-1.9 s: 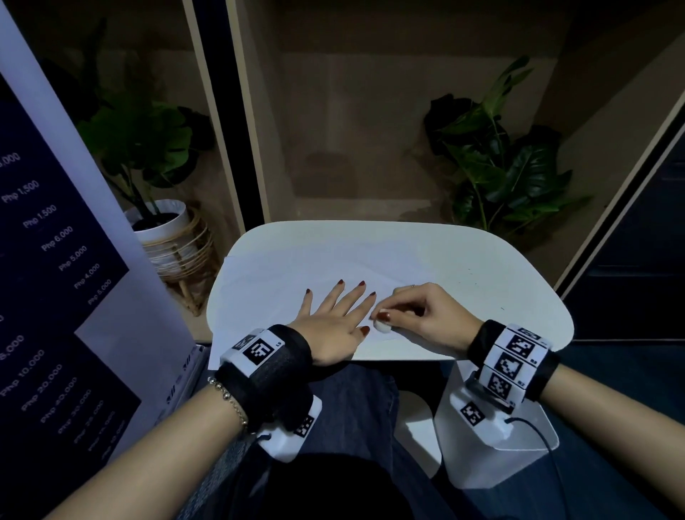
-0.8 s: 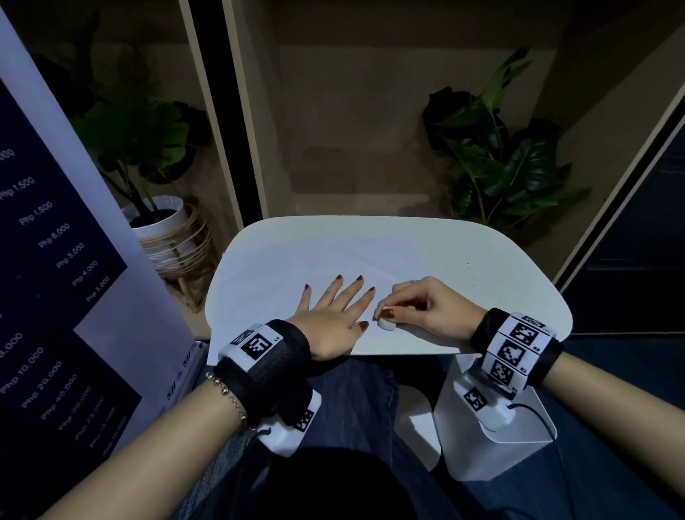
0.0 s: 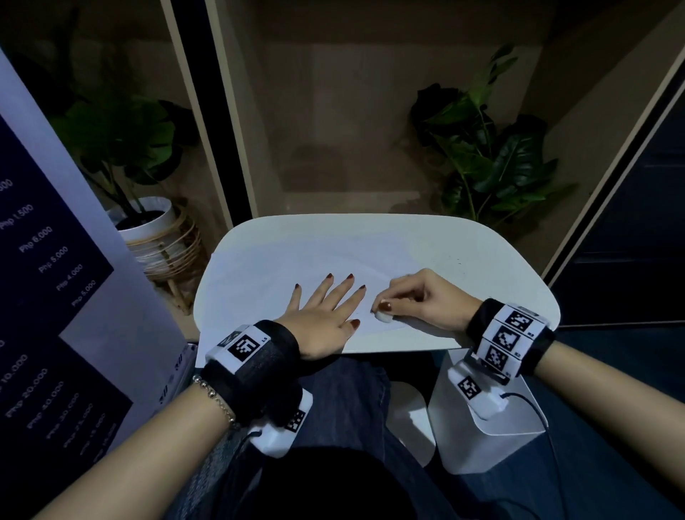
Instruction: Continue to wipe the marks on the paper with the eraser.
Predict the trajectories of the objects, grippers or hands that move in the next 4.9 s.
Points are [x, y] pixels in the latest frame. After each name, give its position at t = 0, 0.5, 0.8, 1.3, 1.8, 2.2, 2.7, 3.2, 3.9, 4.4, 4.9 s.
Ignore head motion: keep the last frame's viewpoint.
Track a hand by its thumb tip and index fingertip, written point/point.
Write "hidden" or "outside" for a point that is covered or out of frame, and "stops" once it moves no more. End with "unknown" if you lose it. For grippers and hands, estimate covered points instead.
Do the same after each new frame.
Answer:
small white eraser: [383, 315] [384, 306] [386, 306] [393, 320] [389, 301] [392, 310] [393, 310] [394, 317] [397, 316] [399, 317] [402, 320]
right hand: [383, 302]/[374, 304] [384, 295]/[376, 294] [386, 294]/[378, 294] [391, 308]/[381, 308] [390, 289]/[384, 291] [392, 298]/[384, 298] [393, 298]/[384, 298] [394, 305]/[384, 302] [395, 305]/[385, 305] [396, 304]/[387, 304] [398, 309]/[388, 311]

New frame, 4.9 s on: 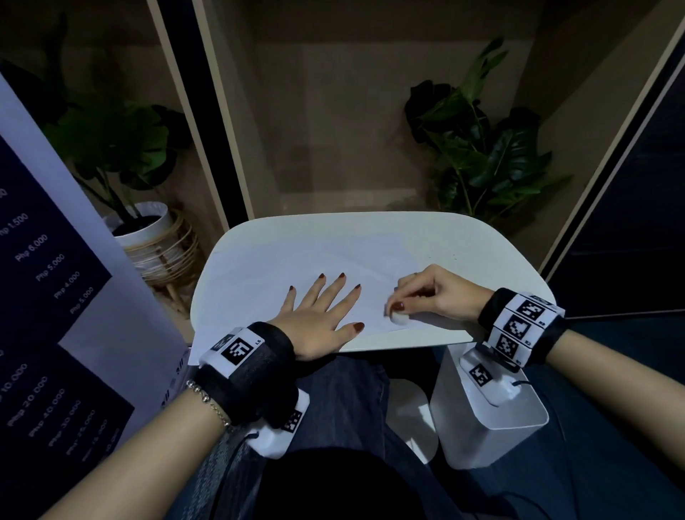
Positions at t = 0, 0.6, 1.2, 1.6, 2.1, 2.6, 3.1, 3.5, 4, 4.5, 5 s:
small white eraser: [399, 317] [395, 285] [383, 293] [388, 298] [379, 295] [376, 292] [372, 299] [372, 295] [387, 282] [394, 265] [385, 260]
left hand: [359, 325]/[359, 287] [360, 325]/[360, 289] [360, 327]/[359, 287] [357, 319]/[357, 284] [370, 312]/[360, 277] [372, 316]/[361, 278] [372, 317]/[353, 273] stops
right hand: [395, 306]/[385, 309] [398, 275]/[396, 283] [384, 295]/[382, 290] [390, 299]/[390, 298] [376, 298]/[370, 291] [376, 293]/[378, 291] [373, 303]/[373, 297] [372, 299]/[375, 293] [386, 288]/[388, 283] [392, 269]/[396, 263] [384, 266]/[389, 259]

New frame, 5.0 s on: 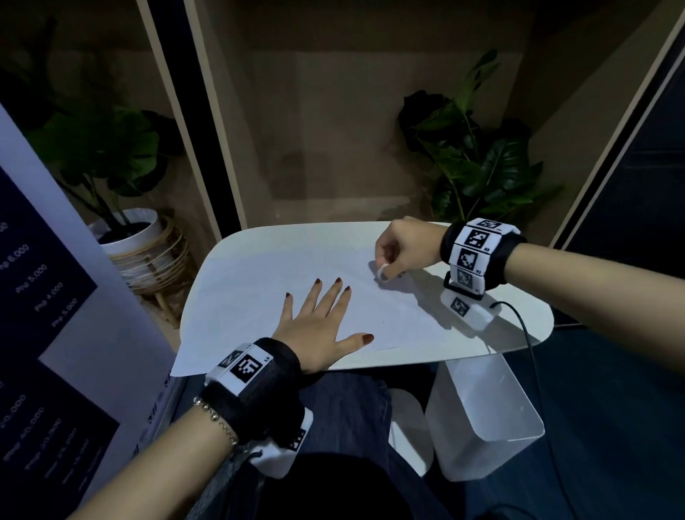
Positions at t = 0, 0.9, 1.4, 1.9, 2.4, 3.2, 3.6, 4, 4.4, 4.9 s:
small white eraser: [382, 272] [389, 272] [382, 306] [382, 309] [393, 285] [390, 320] [391, 320] [387, 308] [388, 292] [385, 310]
right hand: [380, 278]/[385, 271] [387, 278]/[393, 270] [382, 314]/[385, 305] [382, 319]/[390, 310] [391, 292]/[397, 284] [389, 325]/[393, 316] [394, 325]/[397, 315] [388, 314]/[394, 302] [386, 301]/[392, 289] [382, 317]/[389, 306]

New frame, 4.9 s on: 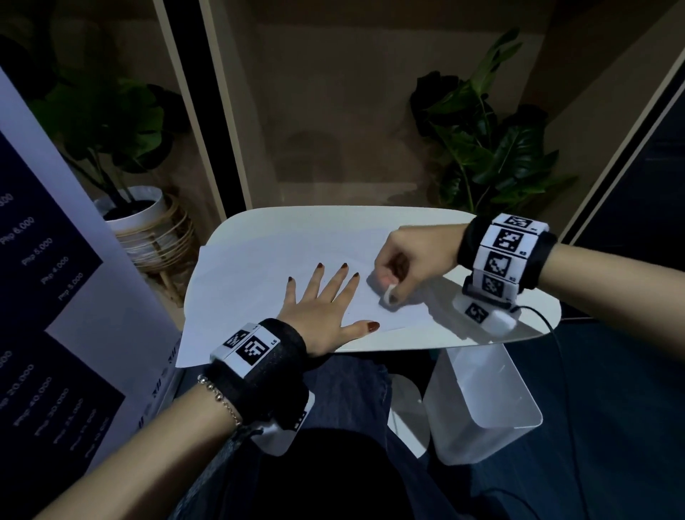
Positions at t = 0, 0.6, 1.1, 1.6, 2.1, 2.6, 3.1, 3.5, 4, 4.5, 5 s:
small white eraser: [390, 295] [378, 287] [407, 291] [407, 295] [402, 302] [412, 301] [397, 304] [398, 294] [406, 294] [447, 270] [426, 295]
white sheet of paper: [307, 287] [300, 288] [311, 284] [314, 286] [312, 285] [313, 285] [314, 284] [314, 284] [313, 285] [315, 285] [303, 274]
left hand: [375, 324]/[357, 274] [366, 315]/[351, 268] [339, 329]/[357, 285] [354, 323]/[363, 287] [356, 313]/[363, 283] [358, 315]/[365, 285] [358, 316]/[365, 285] [358, 315]/[364, 285] [357, 316]/[364, 286] [356, 320]/[364, 287] [321, 302]/[337, 268]
right hand: [387, 302]/[394, 292] [373, 292]/[387, 295] [405, 294]/[417, 299] [405, 298]/[405, 297] [399, 311]/[395, 310] [407, 308]/[406, 306] [391, 311]/[390, 309] [391, 307]/[391, 306] [397, 310]/[398, 308] [448, 262]/[450, 268] [418, 306]/[424, 308]

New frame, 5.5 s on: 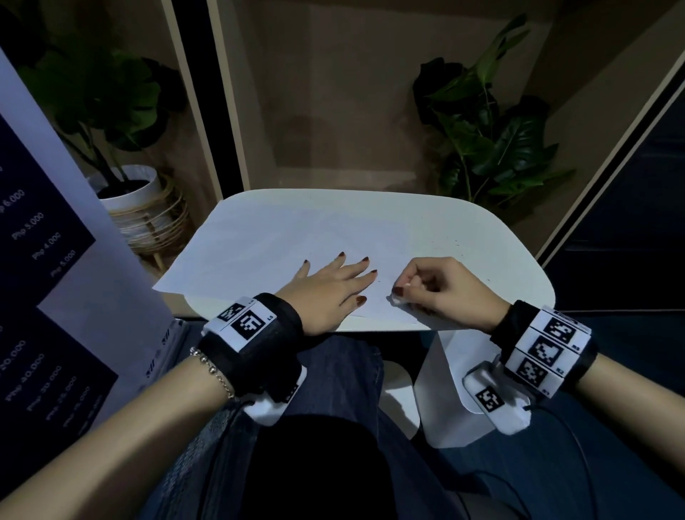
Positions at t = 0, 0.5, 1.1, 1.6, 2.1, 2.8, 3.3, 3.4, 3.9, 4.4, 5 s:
small white eraser: [396, 299] [384, 291] [382, 293] [383, 306] [392, 286] [394, 298] [404, 271] stops
right hand: [396, 292]/[400, 293] [386, 287]/[386, 288] [383, 286]/[382, 290] [383, 299]/[382, 301] [393, 281]/[393, 284] [394, 291]/[395, 292] [408, 265]/[408, 270] [408, 267]/[407, 272] stops

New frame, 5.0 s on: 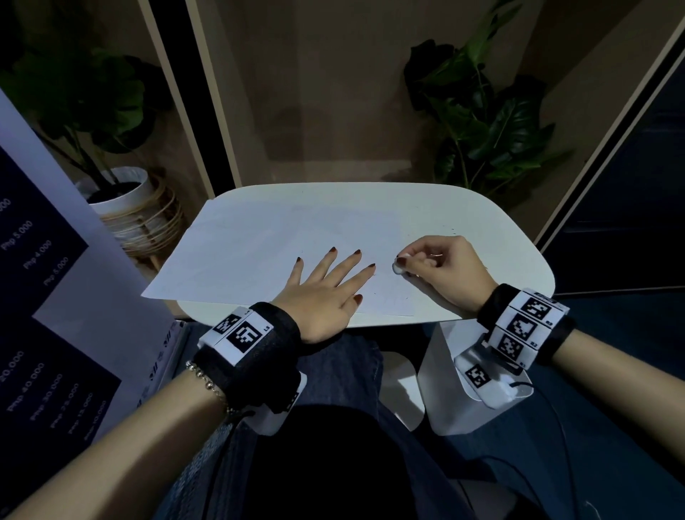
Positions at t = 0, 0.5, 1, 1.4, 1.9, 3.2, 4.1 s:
small white eraser: [399, 267] [402, 277] [400, 273] [402, 292] [403, 299] [400, 282] [393, 290]
right hand: [400, 262]/[399, 267] [402, 272]/[401, 274] [402, 269]/[403, 271] [405, 284]/[401, 284] [404, 291]/[401, 290] [401, 278]/[399, 279] [397, 285]/[391, 287]

